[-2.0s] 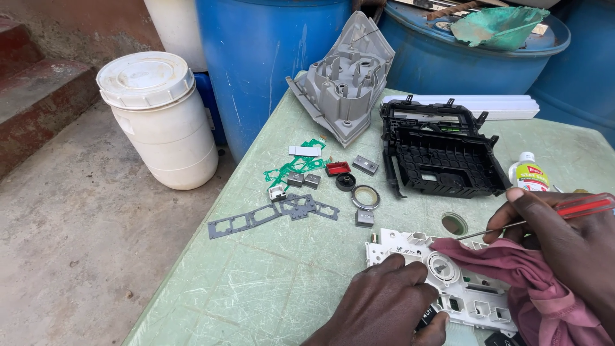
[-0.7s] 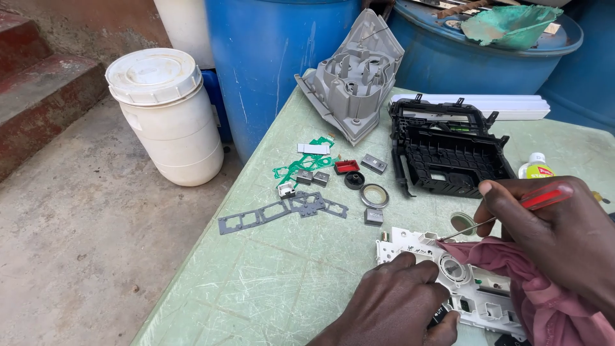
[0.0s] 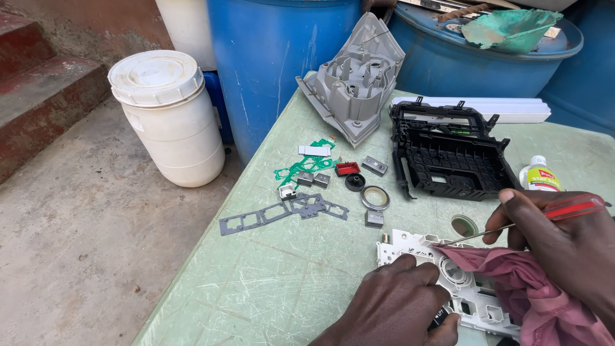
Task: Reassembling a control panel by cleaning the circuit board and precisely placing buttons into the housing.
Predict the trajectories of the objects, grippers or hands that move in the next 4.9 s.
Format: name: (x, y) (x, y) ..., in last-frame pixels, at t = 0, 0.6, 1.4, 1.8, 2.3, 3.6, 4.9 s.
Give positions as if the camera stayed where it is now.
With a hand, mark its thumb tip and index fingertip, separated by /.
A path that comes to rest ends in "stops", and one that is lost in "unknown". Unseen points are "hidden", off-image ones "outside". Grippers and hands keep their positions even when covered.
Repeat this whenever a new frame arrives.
red-handled screwdriver: (546, 215) (590, 235) (565, 261) (572, 275) (545, 292) (532, 314) (597, 303)
pink cloth: (533, 293) (530, 293) (511, 300) (506, 299) (486, 304) (468, 308) (523, 311)
right hand: (504, 191)/(489, 238) (546, 197)/(501, 235) (524, 221)/(495, 260) (538, 226)/(501, 249) (498, 260)/(483, 254) (486, 275)/(461, 272) (522, 268)/(490, 275)

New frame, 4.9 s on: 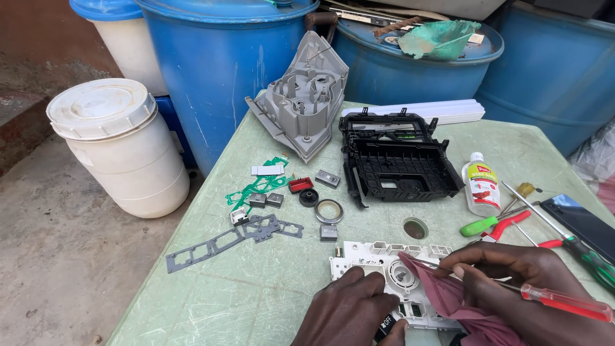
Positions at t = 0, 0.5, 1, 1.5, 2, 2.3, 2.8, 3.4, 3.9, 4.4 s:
red-handled screwdriver: (529, 292) (503, 261) (453, 255) (458, 193) (520, 227) outside outside outside outside outside
pink cloth: (466, 309) (462, 297) (442, 299) (488, 255) (539, 290) (562, 324) outside outside outside outside
black OFF button: (387, 325) (387, 327) (387, 329) (389, 328) (391, 328) (392, 327) (377, 326) (392, 306) (411, 295) (432, 288)
left hand: (404, 326)/(393, 310) (403, 330)/(389, 312) (402, 329)/(389, 310) (390, 323)/(389, 321) (411, 333)/(397, 320) (406, 326)/(390, 319) (398, 317)/(396, 298) (415, 299)/(421, 272) (410, 286)/(413, 265) (435, 271)/(436, 261)
right hand: (461, 268)/(436, 277) (454, 239)/(433, 247) (408, 248)/(398, 258) (464, 180)/(460, 186) (516, 195)/(507, 202) (613, 251)/(593, 254) outside outside outside outside

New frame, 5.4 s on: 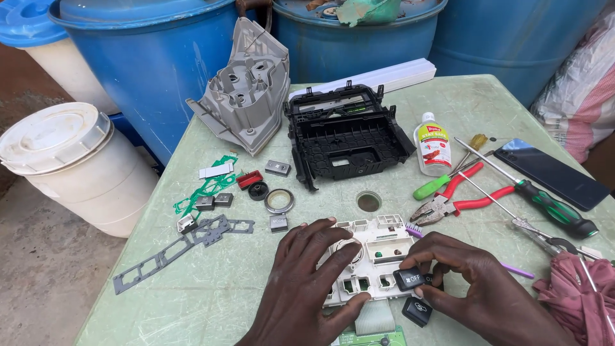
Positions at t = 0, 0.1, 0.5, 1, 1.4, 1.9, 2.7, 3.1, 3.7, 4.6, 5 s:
black OFF button: (409, 279) (410, 279) (411, 276) (413, 267) (414, 275) (411, 277) (408, 279) (408, 279) (412, 277) (408, 276) (336, 287)
left hand: (368, 295)/(360, 251) (365, 297)/(356, 250) (360, 298)/(350, 251) (359, 298)/(349, 250) (360, 297)/(348, 252) (359, 297)/(348, 252) (361, 300)/(349, 253) (362, 298)/(349, 253) (361, 298)/(349, 253) (356, 314)/(346, 244) (296, 325)/(301, 260)
right hand: (414, 289)/(398, 271) (416, 290)/(398, 271) (410, 290)/(399, 271) (412, 293)/(390, 250) (415, 291)/(399, 270) (412, 297)/(401, 267) (413, 296)/(399, 271) (411, 293)/(401, 271) (410, 293)/(390, 269) (415, 295)/(402, 266) (345, 305)/(335, 278)

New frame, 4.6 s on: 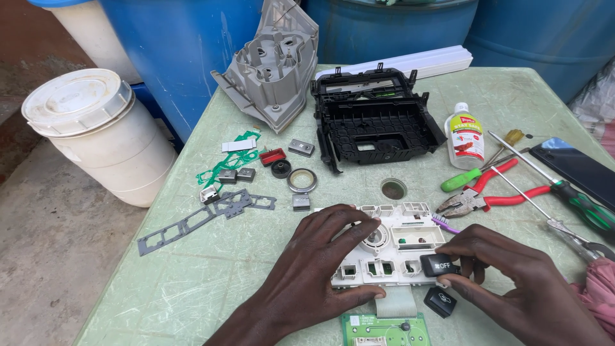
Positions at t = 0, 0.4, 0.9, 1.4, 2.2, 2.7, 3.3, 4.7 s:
black OFF button: (438, 265) (364, 268) (335, 268) (331, 270) (329, 271) (329, 268) (330, 268) (351, 265)
left hand: (387, 296)/(380, 225) (326, 300)/(335, 237) (311, 308)/(321, 238) (314, 304)/(320, 242) stops
right hand: (444, 284)/(432, 254) (372, 286)/(365, 259) (341, 281)/(336, 255) (334, 283)/(323, 259) (330, 284)/(321, 259) (335, 282)/(323, 257) (335, 282)/(323, 259) (358, 280)/(347, 258)

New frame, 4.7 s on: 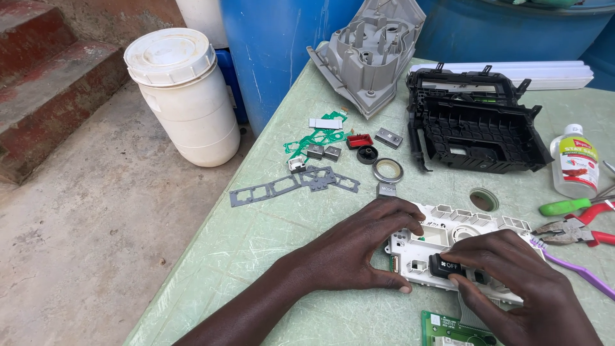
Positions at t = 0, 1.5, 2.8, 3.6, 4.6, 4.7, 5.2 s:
black OFF button: (446, 266) (445, 267) (442, 271) (442, 269) (525, 239) (539, 236) (595, 266)
grey A/C button: (332, 153) (332, 153) (332, 153) (332, 153) (333, 153) (339, 143) (430, 189)
left hand: (412, 293)/(422, 237) (413, 292)/(426, 238) (410, 291)/(423, 240) (411, 293)/(424, 241) (332, 158)/(340, 146) (345, 151)/(348, 136) (435, 198)/(429, 186)
right hand: (452, 282)/(443, 259) (449, 290)/(433, 245) (448, 287)/(429, 255) (444, 286)/(432, 257) (534, 248)/(528, 220) (550, 247)/(538, 215) (539, 247)/(528, 243)

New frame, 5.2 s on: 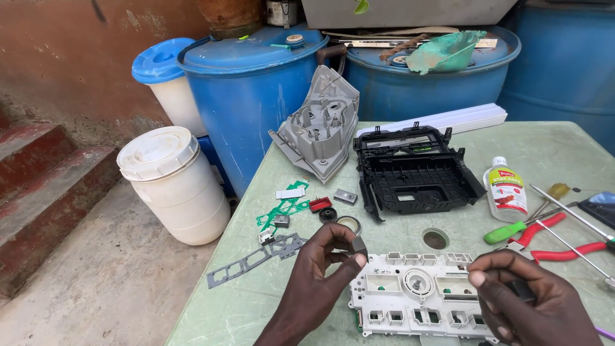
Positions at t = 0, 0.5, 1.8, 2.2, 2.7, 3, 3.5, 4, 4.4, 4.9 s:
black OFF button: (519, 290) (464, 325) (461, 316) (472, 326) (445, 331) (443, 330) (442, 330) (454, 323) (487, 308) (509, 295)
grey A/C button: (357, 249) (406, 286) (409, 288) (413, 289) (394, 312) stops
left hand: (363, 256)/(358, 245) (404, 295)/(407, 267) (405, 294)/(405, 293) (406, 296)/(406, 299) (371, 317)/(388, 293) (378, 326)/(388, 302) (385, 325)/(386, 306) (388, 333)/(391, 302) (392, 326)/(396, 303) (359, 288)/(386, 285)
right hand: (473, 281)/(465, 278) (414, 306)/(418, 288) (423, 305)/(420, 273) (421, 302)/(418, 275) (413, 325)/(402, 298) (416, 322)/(403, 293) (410, 327)/(400, 298) (428, 317)/(407, 286) (453, 294)/(434, 274) (474, 277)/(456, 259)

